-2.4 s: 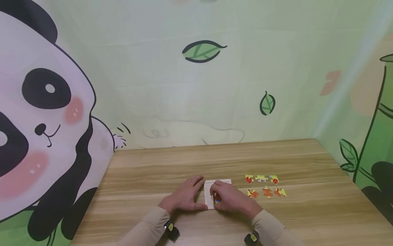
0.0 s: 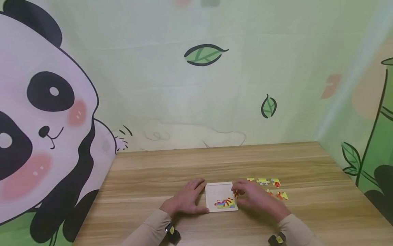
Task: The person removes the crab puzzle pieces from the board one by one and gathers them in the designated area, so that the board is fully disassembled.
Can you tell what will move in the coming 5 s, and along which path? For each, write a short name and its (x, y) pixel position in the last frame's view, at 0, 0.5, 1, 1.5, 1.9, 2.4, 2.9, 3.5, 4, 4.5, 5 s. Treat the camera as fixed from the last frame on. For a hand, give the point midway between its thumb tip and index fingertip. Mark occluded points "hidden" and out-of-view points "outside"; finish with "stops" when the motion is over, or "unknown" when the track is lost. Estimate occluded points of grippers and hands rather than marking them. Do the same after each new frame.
yellow puzzle piece with red crab legs: (236, 194) (245, 195) (250, 199) (254, 205) (257, 206) (258, 208) (258, 209) (256, 210) stops
right hand: (229, 190) (236, 191) (242, 194) (245, 200) (248, 202) (250, 204) (249, 204) (248, 205) (248, 205) (248, 205) (247, 202)

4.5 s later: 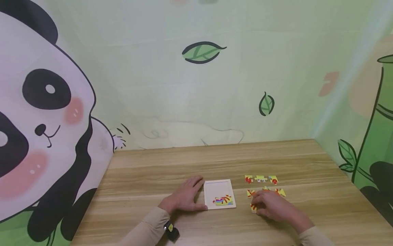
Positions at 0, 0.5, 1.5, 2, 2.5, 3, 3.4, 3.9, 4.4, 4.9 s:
right hand: (246, 202) (245, 199) (229, 194) (225, 194) (221, 193) (217, 194) stops

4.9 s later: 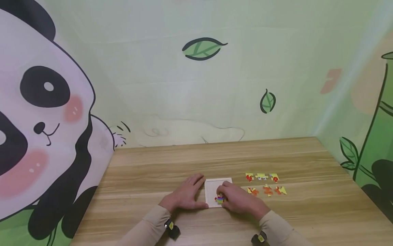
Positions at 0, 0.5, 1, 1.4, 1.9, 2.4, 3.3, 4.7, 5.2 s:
puzzle piece with rainbow stripes: (220, 200) (220, 199) (221, 199) (220, 199) (221, 197) (222, 196) (229, 195) (247, 197) (251, 198)
right hand: (216, 194) (216, 194) (216, 194) (216, 193) (217, 192) (216, 192) (222, 190) (239, 191) (243, 193)

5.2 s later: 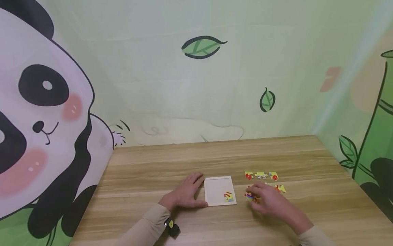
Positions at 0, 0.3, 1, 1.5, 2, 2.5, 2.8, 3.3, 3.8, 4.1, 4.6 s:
puzzle piece with rainbow stripes: (251, 197) (255, 197) (263, 196) (267, 198) (270, 199) (273, 201) (274, 202) (276, 203) (277, 204) (277, 204) (274, 203)
right hand: (242, 191) (245, 192) (251, 191) (256, 192) (260, 193) (262, 195) (264, 195) (266, 197) (268, 198) (267, 199) (264, 197)

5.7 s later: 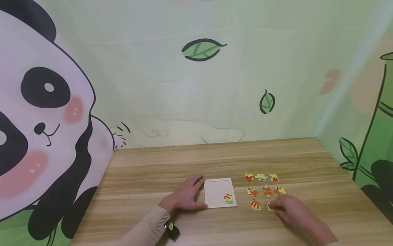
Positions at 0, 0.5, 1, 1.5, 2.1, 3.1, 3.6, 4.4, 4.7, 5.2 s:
right hand: (263, 203) (263, 204) (265, 203) (261, 199) (243, 193) (226, 191) (223, 192) stops

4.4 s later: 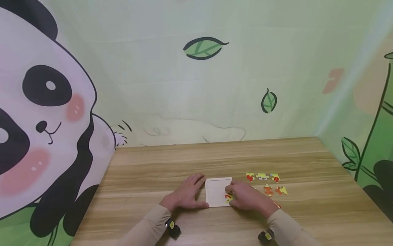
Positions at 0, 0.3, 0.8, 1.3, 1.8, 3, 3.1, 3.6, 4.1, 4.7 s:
yellow red-striped puzzle piece with blue corner: (229, 197) (229, 197) (229, 197) (229, 197) (229, 197) (230, 196) (231, 196) (233, 195) (237, 193) (247, 191)
right hand: (223, 192) (224, 193) (224, 194) (224, 193) (225, 193) (224, 193) (224, 193) (226, 192) (231, 190) (239, 187)

